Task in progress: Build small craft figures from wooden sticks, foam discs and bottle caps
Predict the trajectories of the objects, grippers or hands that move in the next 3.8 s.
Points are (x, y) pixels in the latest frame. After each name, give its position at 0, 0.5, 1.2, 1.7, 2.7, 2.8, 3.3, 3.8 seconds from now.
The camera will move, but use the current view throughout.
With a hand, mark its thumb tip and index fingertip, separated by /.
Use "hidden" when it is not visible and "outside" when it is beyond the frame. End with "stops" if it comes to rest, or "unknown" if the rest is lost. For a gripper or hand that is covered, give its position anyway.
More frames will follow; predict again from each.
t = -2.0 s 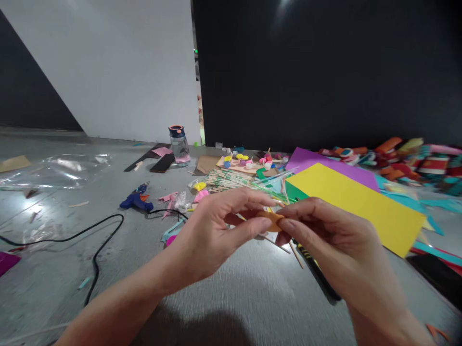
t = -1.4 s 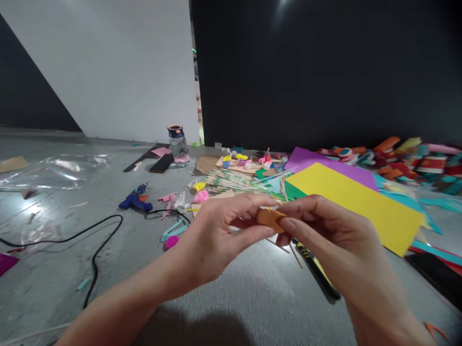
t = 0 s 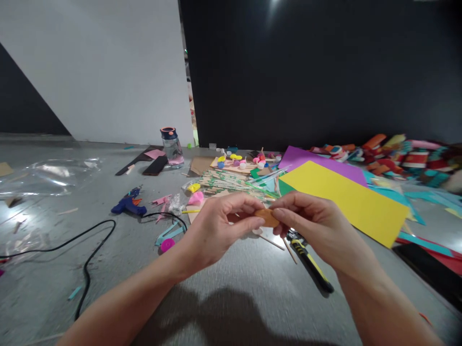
flat orange clay disc: (267, 217) (279, 221) (265, 223) (263, 221) (266, 221) (270, 217) (276, 234) (271, 233)
yellow stick figure with bottle caps: hidden (248, 221) (248, 221) (248, 221) (248, 221) (248, 221) (237, 231) (230, 240)
left hand: (267, 221)/(270, 215) (248, 234)/(251, 204) (261, 227)/(263, 205) (260, 222)/(265, 207) (248, 203)/(243, 179) (243, 187)/(238, 179) (268, 241)/(259, 232) (258, 243)/(250, 233)
right hand: (271, 209)/(271, 214) (280, 214)/(285, 220) (265, 217)/(270, 222) (265, 214)/(268, 221) (261, 227)/(261, 222) (264, 223)/(263, 218) (267, 238)/(272, 223) (280, 244)/(270, 228)

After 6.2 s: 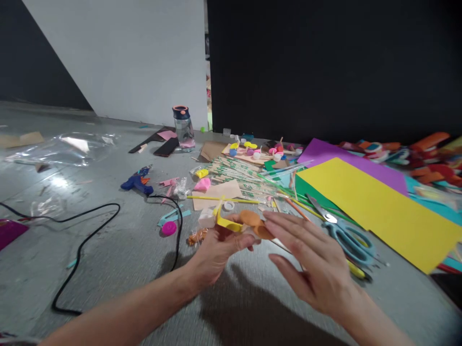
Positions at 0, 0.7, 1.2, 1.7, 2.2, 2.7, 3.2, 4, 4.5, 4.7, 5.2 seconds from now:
flat orange clay disc: (263, 232) (267, 233) (270, 237) (270, 236) (261, 229) (266, 237) (270, 242) (269, 244) (265, 232) (270, 225) (272, 219)
yellow stick figure with bottle caps: (231, 225) (232, 226) (234, 229) (234, 230) (227, 224) (231, 228) (233, 230) (233, 231) (234, 223) (239, 221) (251, 221)
left hand: (255, 238)/(249, 222) (258, 239)/(254, 227) (260, 243)/(257, 227) (261, 242)/(259, 227) (251, 236)/(250, 218) (258, 242)/(258, 227) (258, 245)/(259, 230) (256, 249)/(259, 229) unknown
right hand: (274, 250)/(264, 225) (266, 241)/(263, 218) (262, 244)/(258, 224) (262, 246)/(257, 222) (266, 243)/(260, 215) (259, 247)/(259, 223) (260, 251)/(257, 228) (270, 256)/(266, 233) (253, 237)/(254, 228) (260, 229)/(260, 223) (272, 226)/(268, 219)

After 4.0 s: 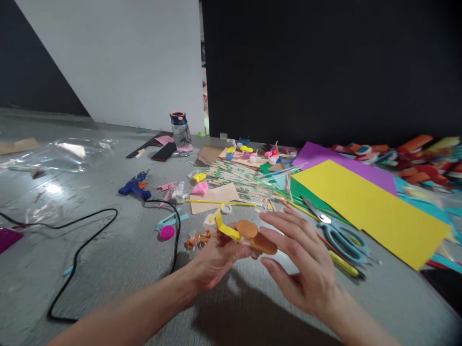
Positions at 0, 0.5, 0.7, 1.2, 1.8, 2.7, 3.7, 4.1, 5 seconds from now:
flat orange clay disc: (265, 244) (262, 233) (266, 227) (269, 221) (268, 223) stops
yellow stick figure with bottle caps: (230, 233) (231, 225) (236, 223) (247, 223) (249, 224) (248, 228) stops
clear bag of orange clay: (198, 239) (198, 239) (198, 239) (198, 239) (198, 239) (204, 240) (201, 244) (213, 244) (210, 266)
right hand: (266, 256)/(261, 234) (250, 238)/(251, 230) (256, 231)/(257, 225) (268, 228)/(265, 221) (266, 231)/(264, 215) (227, 279)/(232, 286) (218, 249)/(215, 251) (230, 245)/(227, 249) (214, 254)/(216, 259)

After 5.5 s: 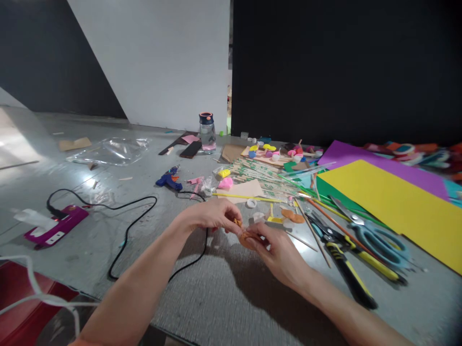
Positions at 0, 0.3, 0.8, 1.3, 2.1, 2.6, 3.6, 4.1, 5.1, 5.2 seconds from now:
clear bag of orange clay: (247, 238) (247, 239) (248, 239) (250, 231) (254, 231) (261, 230) (269, 219) (270, 225) (272, 228) (273, 229)
small lump of orange clay: hidden hidden hidden (230, 198) (230, 200) (224, 179) (240, 202) (243, 205) (245, 211) (245, 214)
left hand: (246, 235)/(239, 231) (245, 235)/(239, 231) (247, 237)/(243, 234) (238, 209)/(235, 207) (250, 212)/(234, 206) (233, 193)/(230, 182) (254, 195)/(252, 195) (262, 212)/(262, 210) (266, 216)/(267, 217) (267, 218)/(269, 222)
right hand: (249, 238)/(247, 241) (249, 238)/(247, 242) (249, 237)/(250, 242) (255, 227)/(255, 233) (258, 226)/(254, 230) (264, 221)/(263, 228) (276, 208)/(275, 214) (274, 209)/(270, 204) (276, 207)/(270, 214) (275, 208)/(268, 213)

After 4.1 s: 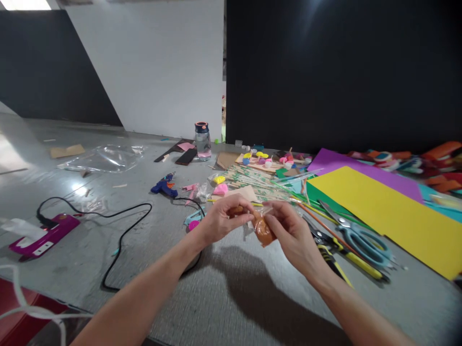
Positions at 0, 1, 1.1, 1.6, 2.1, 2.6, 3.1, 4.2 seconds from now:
clear bag of orange clay: (263, 229) (265, 232) (265, 233) (267, 229) (263, 235) (260, 235) (253, 221) (219, 168)
left hand: (255, 216)/(255, 215) (259, 220)/(260, 221) (260, 223)/(261, 226) (262, 218)/(254, 222) (259, 220)/(255, 225) (259, 220)/(254, 226) (247, 207)/(242, 214) (224, 140)/(223, 138)
right hand: (265, 213)/(263, 209) (268, 212)/(262, 219) (267, 212)/(261, 217) (268, 210)/(260, 215) (261, 215)/(263, 225) (261, 217)/(261, 226) (251, 206)/(253, 211) (299, 184)/(294, 190)

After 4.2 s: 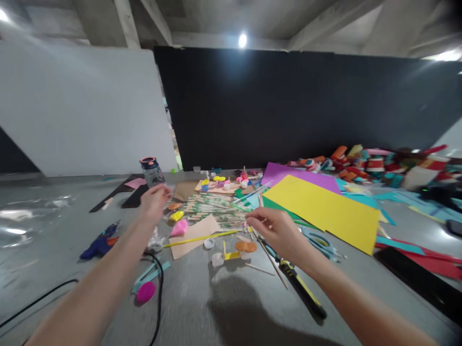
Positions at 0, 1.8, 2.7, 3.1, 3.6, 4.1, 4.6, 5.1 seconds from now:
left hand: (173, 180)/(173, 177) (205, 212)/(234, 195) (245, 223)/(245, 220) (242, 222)/(245, 222) (243, 229)/(245, 227) (242, 230)/(245, 230) (243, 229)/(243, 224) (240, 228)/(244, 220)
right hand: (247, 216)/(245, 221) (199, 237)/(209, 191) (240, 230)/(236, 220) (243, 227)/(242, 224) (242, 226)/(244, 229) (240, 227)/(242, 230) stops

